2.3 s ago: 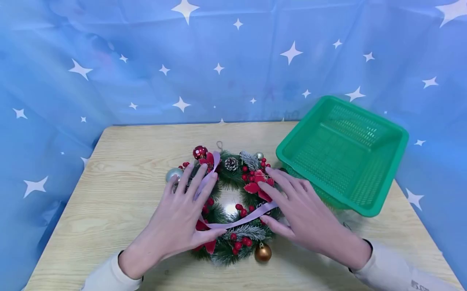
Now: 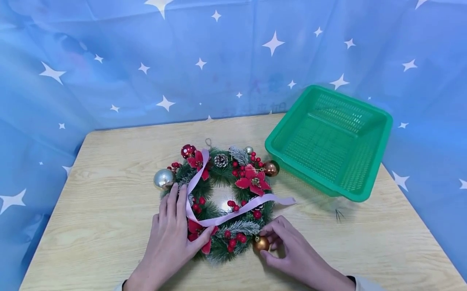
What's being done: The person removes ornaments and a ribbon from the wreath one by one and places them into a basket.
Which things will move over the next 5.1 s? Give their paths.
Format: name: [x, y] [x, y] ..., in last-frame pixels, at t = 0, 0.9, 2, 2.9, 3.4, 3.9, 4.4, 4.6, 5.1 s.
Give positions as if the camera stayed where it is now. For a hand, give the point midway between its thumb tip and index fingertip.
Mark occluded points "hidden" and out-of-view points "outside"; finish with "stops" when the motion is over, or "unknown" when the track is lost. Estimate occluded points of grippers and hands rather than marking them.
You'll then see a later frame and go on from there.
matte gold ball ornament: [261, 244] [268, 228] [289, 179] [313, 146] [317, 143] [312, 152] [310, 157] [309, 157] [301, 153]
right hand: [268, 247] [274, 232] [296, 183] [319, 149] [322, 146] [316, 156] [313, 161] [313, 161] [316, 148]

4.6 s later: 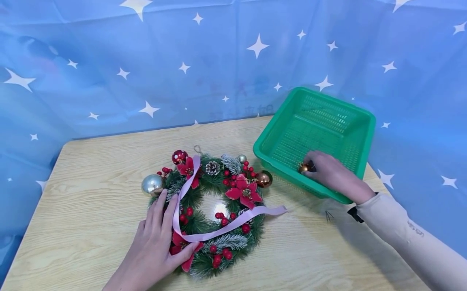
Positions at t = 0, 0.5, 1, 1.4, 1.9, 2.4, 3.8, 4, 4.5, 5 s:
matte gold ball ornament: [304, 168] [294, 165] stops
shiny copper ball ornament: [264, 179] [264, 179] [264, 179] [264, 179] [264, 179] [264, 179] [264, 179] [264, 179] [269, 202] [269, 200]
right hand: [308, 171] [311, 158] [282, 181] [251, 219] [246, 208] [245, 210] [252, 206] [260, 201] [267, 204] [269, 202]

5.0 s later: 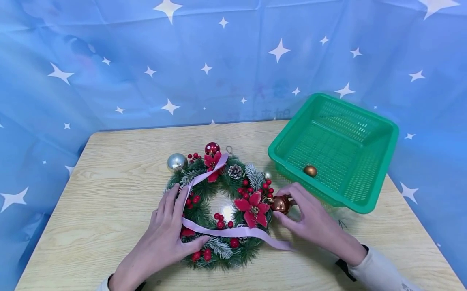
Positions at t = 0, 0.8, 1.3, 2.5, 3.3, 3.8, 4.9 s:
shiny copper ball ornament: [281, 205] [288, 187] [302, 176] [321, 169] [322, 175] [320, 176] [317, 177]
right hand: [281, 206] [291, 189] [306, 178] [323, 170] [322, 179] [322, 177] [286, 187]

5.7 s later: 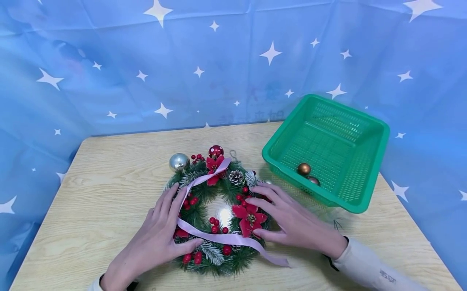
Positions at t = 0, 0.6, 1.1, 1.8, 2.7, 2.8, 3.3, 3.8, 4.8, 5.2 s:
small champagne ball ornament: [268, 184] [268, 184] [268, 184] hidden [271, 197] [272, 197] [272, 192] [273, 182] [288, 162] [305, 156]
left hand: [199, 213] [196, 216] [202, 224] [203, 222] [200, 217] stops
right hand: [255, 216] [253, 218] [251, 223] [261, 213] [274, 198] [274, 200] [275, 194] [277, 184] [293, 164] [310, 157]

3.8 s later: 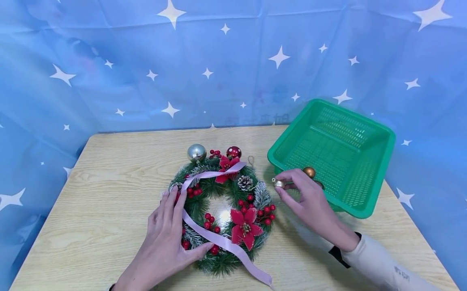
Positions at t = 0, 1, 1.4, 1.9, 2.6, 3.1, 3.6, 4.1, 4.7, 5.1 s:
small champagne ball ornament: [279, 184] [295, 165] [313, 159] [325, 163] [325, 172] [326, 177] stops
right hand: [282, 186] [299, 167] [316, 161] [326, 164] [328, 174] [327, 180] [327, 181] [330, 172] [322, 161] [291, 184]

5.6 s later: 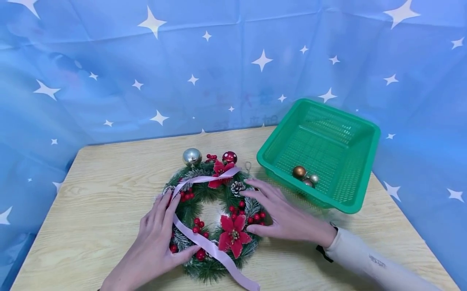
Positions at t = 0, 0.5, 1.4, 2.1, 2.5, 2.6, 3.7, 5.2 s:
red polka-dot ball ornament: [229, 158] [229, 158] [229, 158] [229, 158] [229, 158] [229, 158] [229, 158] [250, 183]
right hand: [249, 210] [245, 212] [247, 214] [248, 208] [248, 211] [246, 213] [257, 201] [259, 186]

